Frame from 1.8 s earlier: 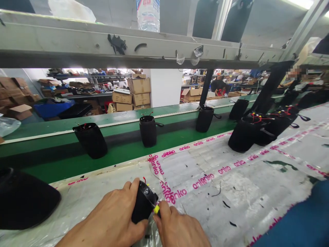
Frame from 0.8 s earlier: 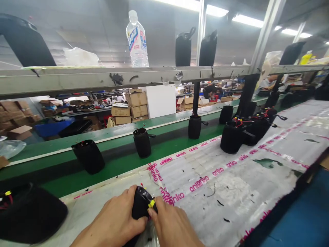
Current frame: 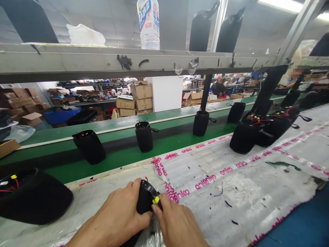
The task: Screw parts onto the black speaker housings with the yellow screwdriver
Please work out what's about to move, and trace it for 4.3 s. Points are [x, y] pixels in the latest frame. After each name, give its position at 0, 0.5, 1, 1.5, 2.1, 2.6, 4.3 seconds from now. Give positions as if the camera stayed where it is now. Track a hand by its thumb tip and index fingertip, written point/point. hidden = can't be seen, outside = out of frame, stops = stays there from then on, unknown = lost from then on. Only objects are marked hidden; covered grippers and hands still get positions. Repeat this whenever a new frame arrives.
yellow and black hand tool: [157, 200] [158, 201] [157, 202] [167, 185] [159, 201] [160, 202] [162, 205]
black speaker housing: [142, 206] [144, 206] [146, 206] [142, 205] [141, 210] [142, 210] [132, 200]
left hand: [144, 211]/[144, 197] [146, 210]/[145, 196] [148, 210]/[147, 189] [145, 209]/[145, 194] [145, 211]/[147, 190] [145, 212]/[147, 193] [134, 204]/[132, 173]
right hand: [159, 207]/[158, 209] [160, 208]/[160, 209] [162, 208]/[161, 207] [161, 194]/[161, 196] [161, 206]/[161, 209] [161, 208]/[161, 211] [161, 210]/[162, 212]

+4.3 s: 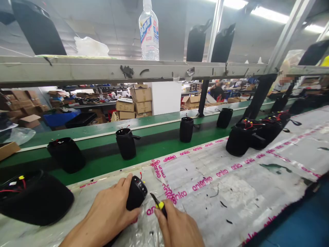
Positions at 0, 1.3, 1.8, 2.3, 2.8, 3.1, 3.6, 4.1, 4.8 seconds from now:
yellow and black hand tool: [161, 205] [151, 198] [150, 197] [154, 192] [153, 198] [153, 199] [153, 199] [152, 201] [159, 198]
black speaker housing: [133, 200] [135, 203] [135, 202] [132, 203] [140, 206] [140, 206] [138, 205] [139, 205] [141, 205]
left hand: [135, 204]/[133, 175] [134, 209]/[135, 186] [135, 207]/[135, 186] [134, 206]/[134, 183] [137, 212]/[135, 180] [139, 212]/[138, 182] [136, 217]/[140, 183] unknown
right hand: [161, 210]/[161, 212] [151, 202]/[152, 206] [152, 202]/[154, 206] [150, 194]/[150, 198] [154, 203]/[155, 206] [154, 204]/[155, 207] [155, 204]/[156, 208] [157, 206]/[155, 204] [158, 201]/[159, 204]

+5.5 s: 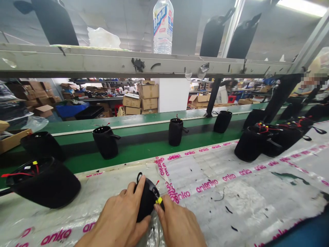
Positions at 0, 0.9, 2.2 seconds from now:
yellow and black hand tool: [160, 201] [161, 205] [154, 197]
black speaker housing: [145, 204] [148, 206] [134, 203]
left hand: [142, 212]/[144, 177] [144, 214]/[145, 179] [141, 205]/[140, 171]
right hand: [160, 207]/[160, 210] [163, 210]/[163, 213] [155, 201]/[156, 202]

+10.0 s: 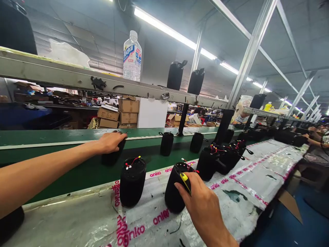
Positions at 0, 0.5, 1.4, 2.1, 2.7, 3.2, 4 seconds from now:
yellow and black hand tool: [185, 180] [186, 180] [193, 166] [147, 206] [132, 232] [121, 230] [99, 225]
black speaker housing: [132, 183] [132, 183] [132, 183] [101, 224] outside [71, 241] [69, 238]
black speaker housing: [178, 188] [176, 188] [180, 173] [176, 176] stops
black speaker housing: [113, 150] [164, 169] [161, 170] stops
left hand: [123, 147]/[126, 139] [167, 167]/[177, 153] [141, 150]/[138, 136] [123, 214]/[118, 192] outside/[117, 221] [92, 220]/[93, 182] [88, 215]/[84, 182]
right hand: [179, 182]/[183, 178] [181, 182]/[184, 176] [188, 166]/[191, 160] [142, 217]/[144, 201] [131, 239]/[131, 230] unknown

